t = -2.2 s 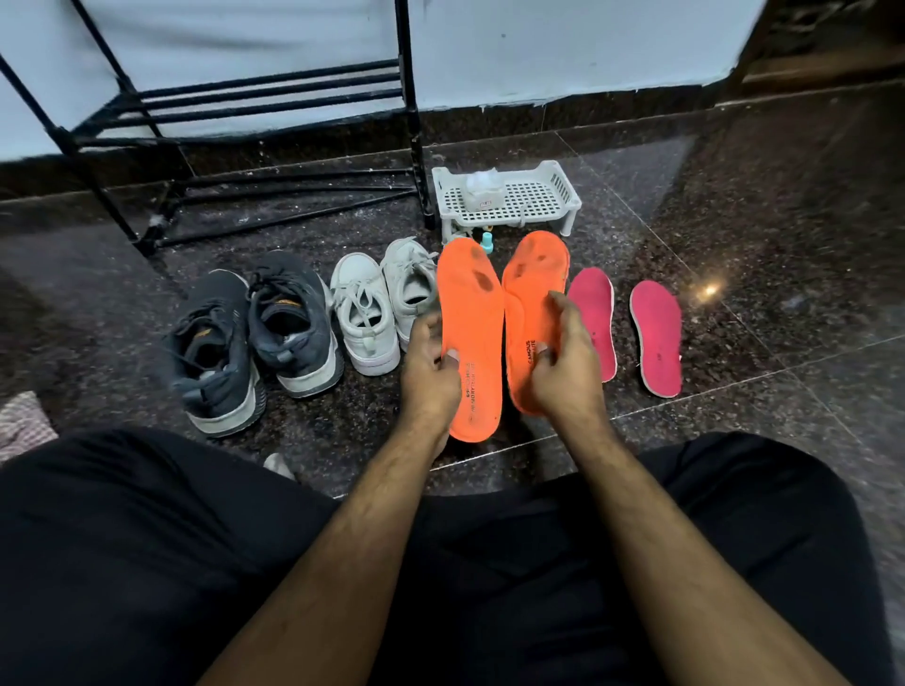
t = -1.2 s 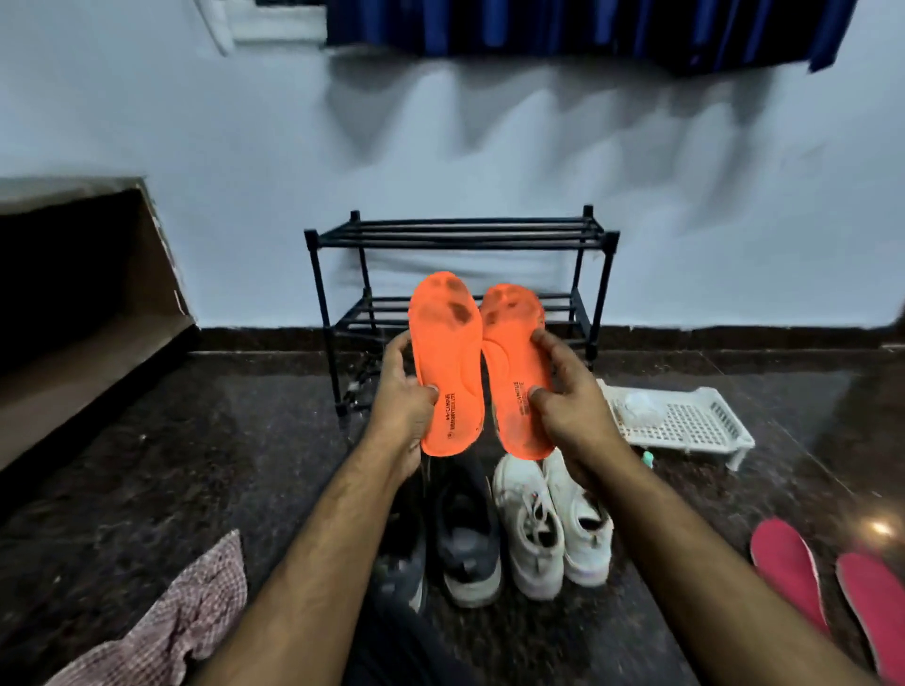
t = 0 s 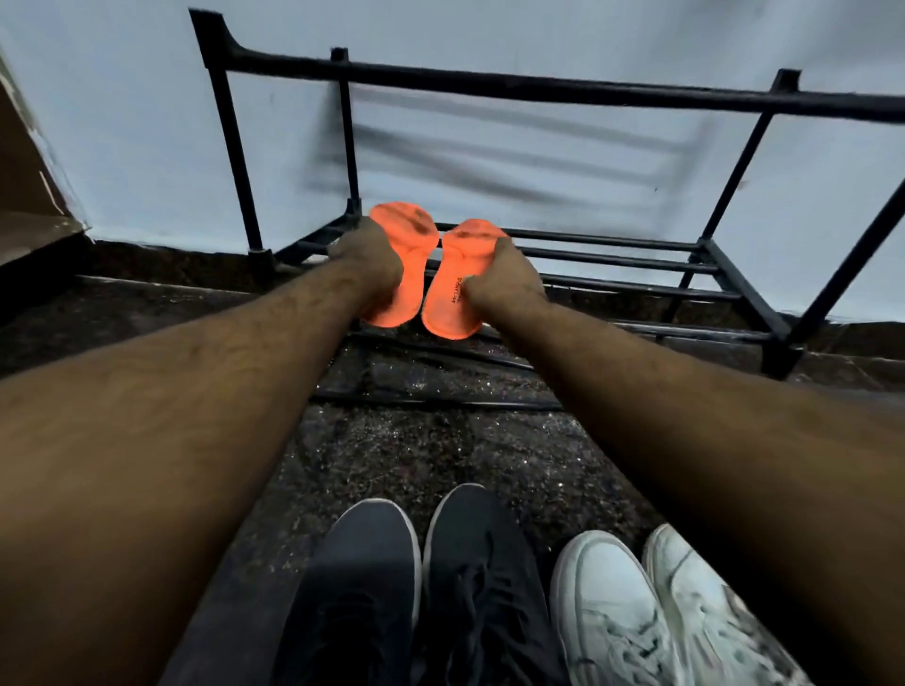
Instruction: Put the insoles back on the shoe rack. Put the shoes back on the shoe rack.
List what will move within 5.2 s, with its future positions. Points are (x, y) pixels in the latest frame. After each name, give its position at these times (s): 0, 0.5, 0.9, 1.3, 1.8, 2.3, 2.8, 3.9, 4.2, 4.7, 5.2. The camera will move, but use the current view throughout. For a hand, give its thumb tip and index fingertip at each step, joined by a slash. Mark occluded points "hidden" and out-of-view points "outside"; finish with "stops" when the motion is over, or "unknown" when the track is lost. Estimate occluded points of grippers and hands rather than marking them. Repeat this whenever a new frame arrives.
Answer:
pink insole: outside outside outside outside outside outside outside (635, 343) (592, 245) (596, 272) (596, 267)
pink insole: outside outside outside outside outside outside outside (765, 363) (684, 253) (666, 260) (687, 275)
left hand: (408, 258)/(414, 224) (404, 304)/(388, 275) (664, 456)/(574, 383) outside outside outside outside (629, 378)/(620, 344) (571, 267)/(567, 264) (590, 264)/(560, 279) outside/(649, 551)
right hand: (474, 277)/(489, 255) (508, 291)/(537, 248) (781, 424)/(802, 328) outside outside outside outside (747, 414)/(772, 334) (671, 264)/(688, 238) (647, 258)/(691, 251) (702, 631)/(732, 568)

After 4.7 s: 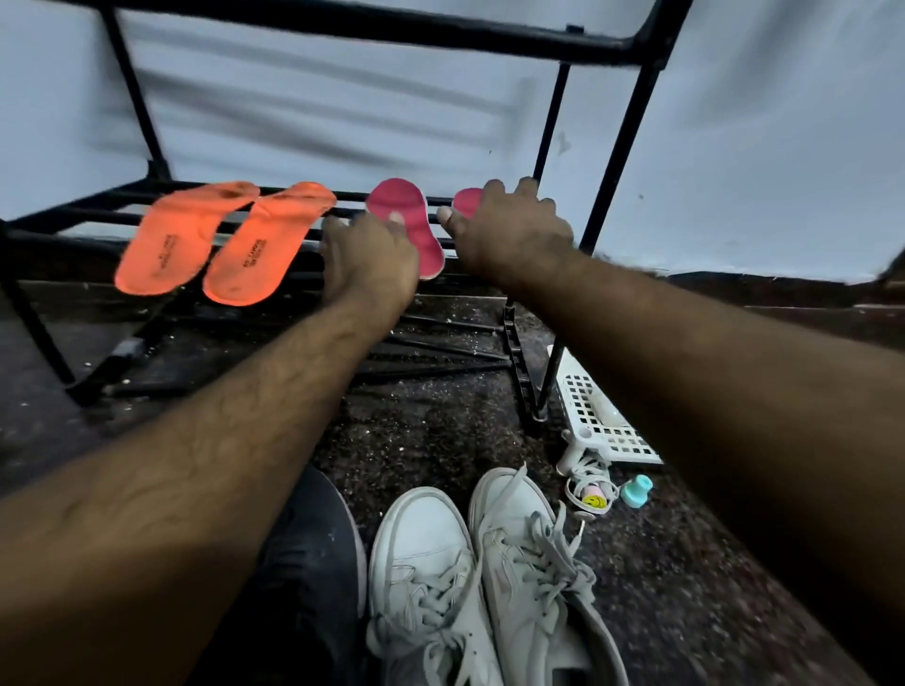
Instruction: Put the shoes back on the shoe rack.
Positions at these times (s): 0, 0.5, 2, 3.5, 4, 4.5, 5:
pink insole: (472, 212) (493, 226) stops
white sneaker: (424, 594) (424, 594) outside outside outside outside outside
white sneaker: (537, 580) (537, 580) outside outside outside outside outside
left hand: (388, 215)/(370, 236) (410, 615)/(379, 490) outside outside outside (219, 483)/(143, 261) outside
right hand: (444, 207)/(495, 202) (435, 559)/(486, 495) outside outside outside (312, 364)/(382, 186) outside

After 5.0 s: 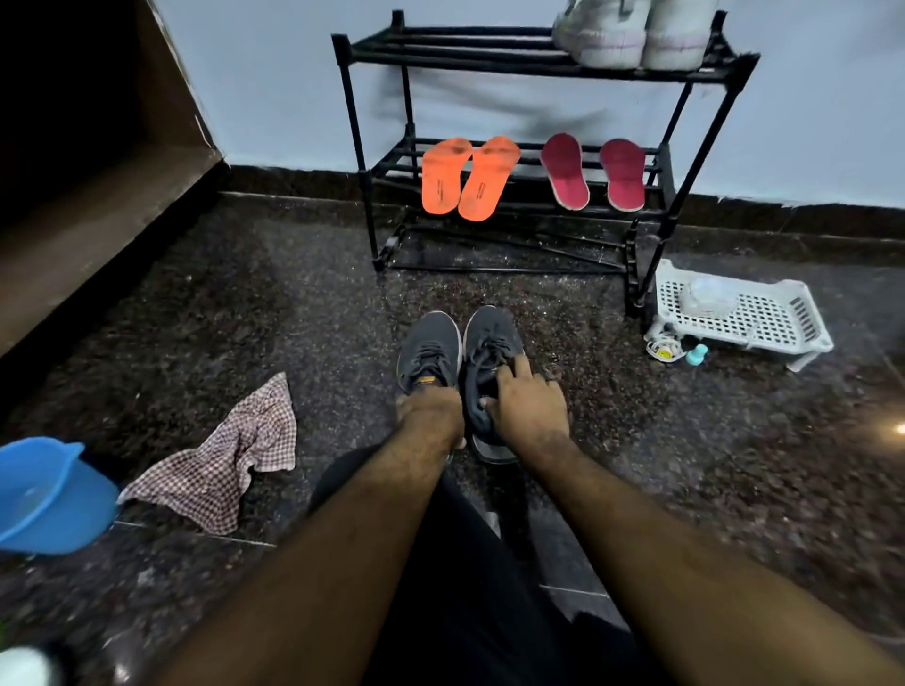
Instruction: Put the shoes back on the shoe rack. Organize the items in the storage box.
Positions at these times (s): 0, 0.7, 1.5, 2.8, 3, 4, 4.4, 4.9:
dark grey sneaker: (428, 368) (439, 366) (431, 101) outside outside outside stops
dark grey sneaker: (489, 375) (503, 370) (545, 120) outside outside outside stops
left hand: (462, 443)/(446, 416) (458, 392)/(461, 388) (457, 201)/(461, 174) (457, 3)/outside outside (769, 50)/outside (710, 221)/(710, 167) (694, 317)/(680, 282)
right hand: (483, 397)/(504, 375) (512, 416)/(505, 408) (532, 225)/(524, 200) (528, 34)/outside (540, 32)/outside (873, 121)/outside (800, 261)/(883, 169) (732, 340)/(782, 285)

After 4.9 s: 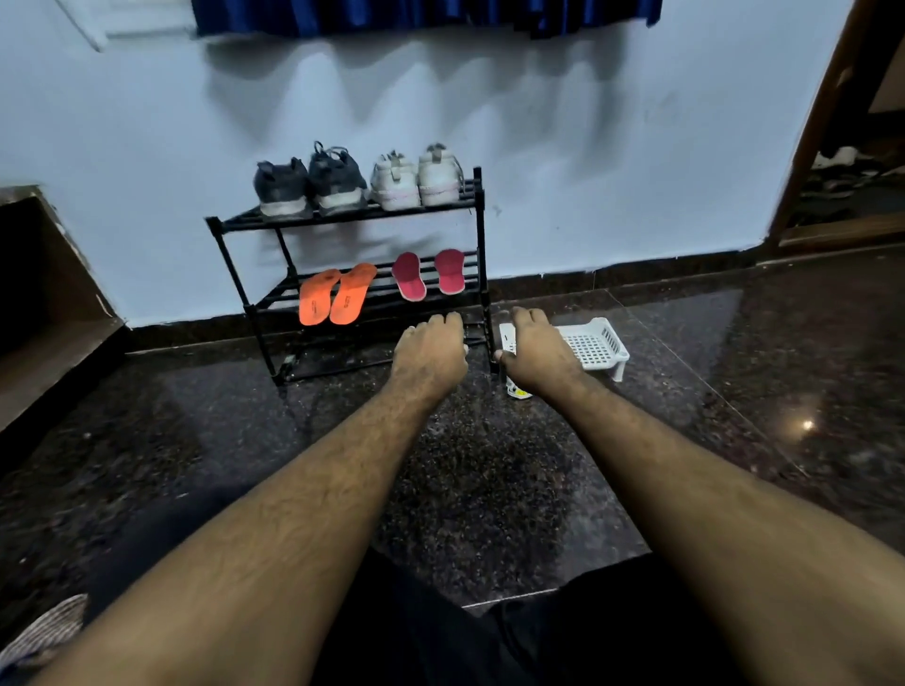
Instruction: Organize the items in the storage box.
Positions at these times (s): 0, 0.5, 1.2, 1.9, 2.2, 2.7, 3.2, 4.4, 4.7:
white perforated plastic tray: (573, 347) (573, 347) (573, 347) (566, 336) (569, 325) (554, 370) (536, 427) (526, 402) (526, 402)
small clear plastic box: (546, 343) (546, 343) (546, 343) (546, 343) (546, 343) (546, 343) (546, 343) (495, 421) (496, 415)
small teal bottle: (545, 386) (545, 386) (543, 377) (570, 366) (582, 355) (578, 393) (569, 427) (537, 403) (526, 398)
left hand: (463, 343)/(452, 324) (525, 397)/(519, 378) (517, 372)/(520, 365) (531, 376)/(534, 370) (529, 374)/(535, 364) (503, 437)/(507, 429) (484, 479)/(485, 474) (506, 434)/(475, 411) (500, 432)/(479, 394)
right hand: (496, 353)/(516, 312) (557, 416)/(565, 395) (535, 397)/(534, 386) (567, 373)/(568, 366) (583, 367)/(584, 355) (574, 405)/(570, 392) (563, 442)/(569, 420) (542, 429)/(540, 408) (535, 428)/(528, 404)

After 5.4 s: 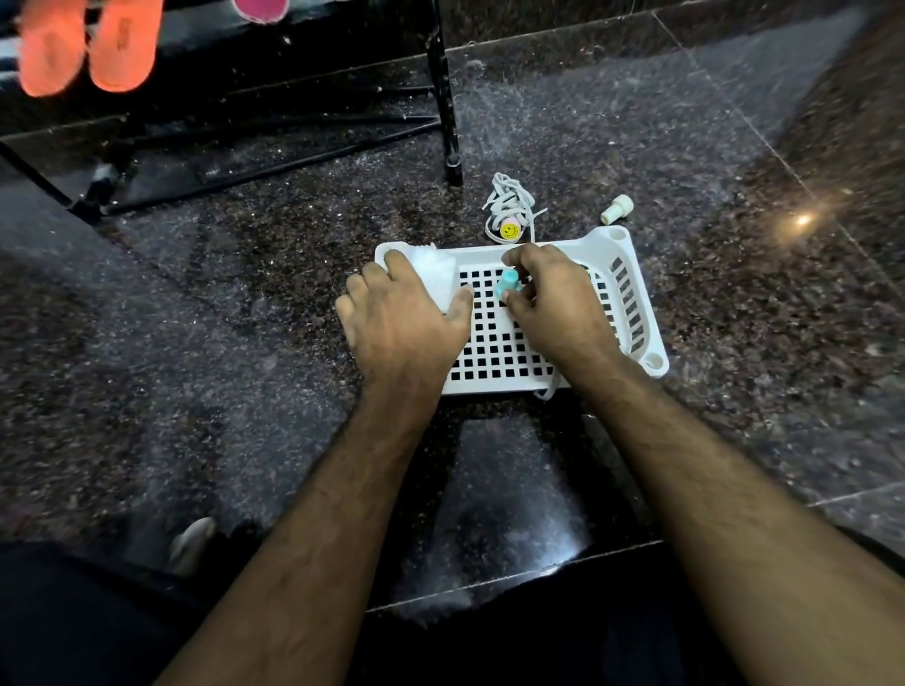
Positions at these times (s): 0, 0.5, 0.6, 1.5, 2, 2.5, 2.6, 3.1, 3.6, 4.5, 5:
white perforated plastic tray: (512, 315) (512, 315) (512, 315) (512, 315) (512, 315) (471, 320) stops
small clear plastic box: (431, 279) (391, 264) stops
small teal bottle: (506, 283) (484, 289) stops
flat white shoelace: (552, 382) (552, 382) (552, 382) (567, 419) (568, 422) (533, 266) (530, 264) (512, 249) (508, 167) (472, 165) (345, 291)
left hand: (463, 285)/(391, 264) (525, 316)/(505, 267) (527, 316)/(507, 268) (530, 330)/(519, 279) (495, 324)/(483, 269) (478, 304)/(480, 264) (480, 287)/(477, 254) (503, 207)/(508, 197) (503, 168)/(515, 172) (453, 108)/(496, 140) (340, 150)/(445, 216)
right hand: (509, 288)/(506, 255) (546, 295)/(556, 278) (538, 313)/(564, 293) (543, 313)/(544, 309) (514, 332)/(515, 284) (520, 282)/(524, 287) (531, 260)/(533, 261) (488, 245)/(533, 252) (525, 165)/(508, 151) (503, 131)/(490, 118) (411, 315)/(420, 240)

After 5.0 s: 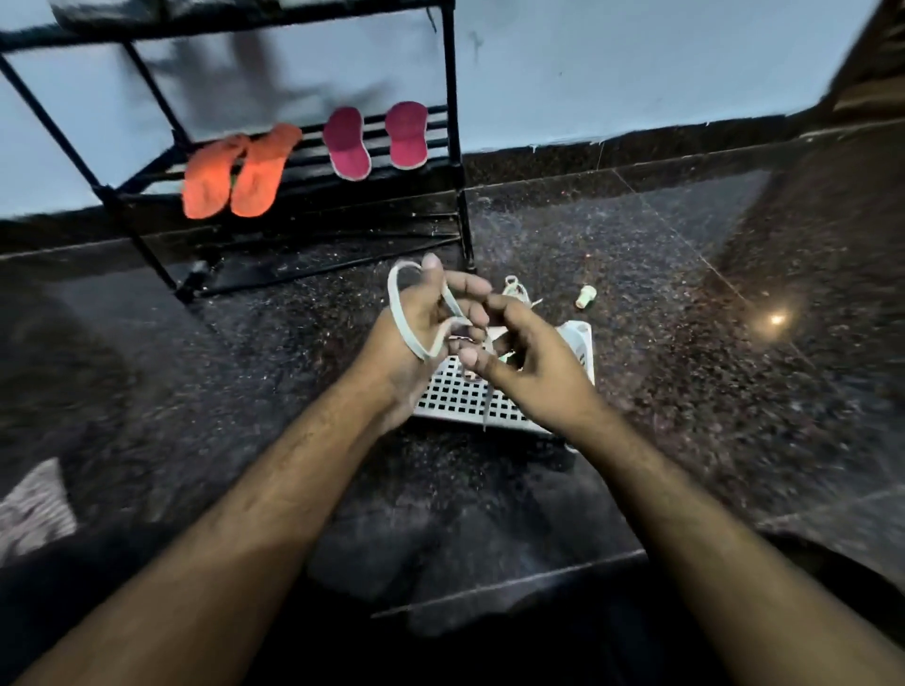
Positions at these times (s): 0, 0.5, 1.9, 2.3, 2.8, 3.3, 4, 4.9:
flat white shoelace: (431, 332) (405, 348) (447, 345) (466, 380) (470, 385) (483, 371) (478, 364) (471, 365)
left hand: (432, 259)/(485, 295) (379, 319)/(417, 335) (413, 309)/(430, 304) (420, 337)/(416, 302) (410, 308)/(428, 321) (484, 343)/(489, 371) (482, 330)/(493, 343) (458, 316)/(471, 337)
right hand: (460, 354)/(467, 309) (483, 357)/(486, 371) (486, 339)/(498, 372) (487, 339)/(483, 362) (503, 346)/(505, 366) (493, 340)/(496, 332) (482, 346)/(476, 361) (479, 337)/(486, 369)

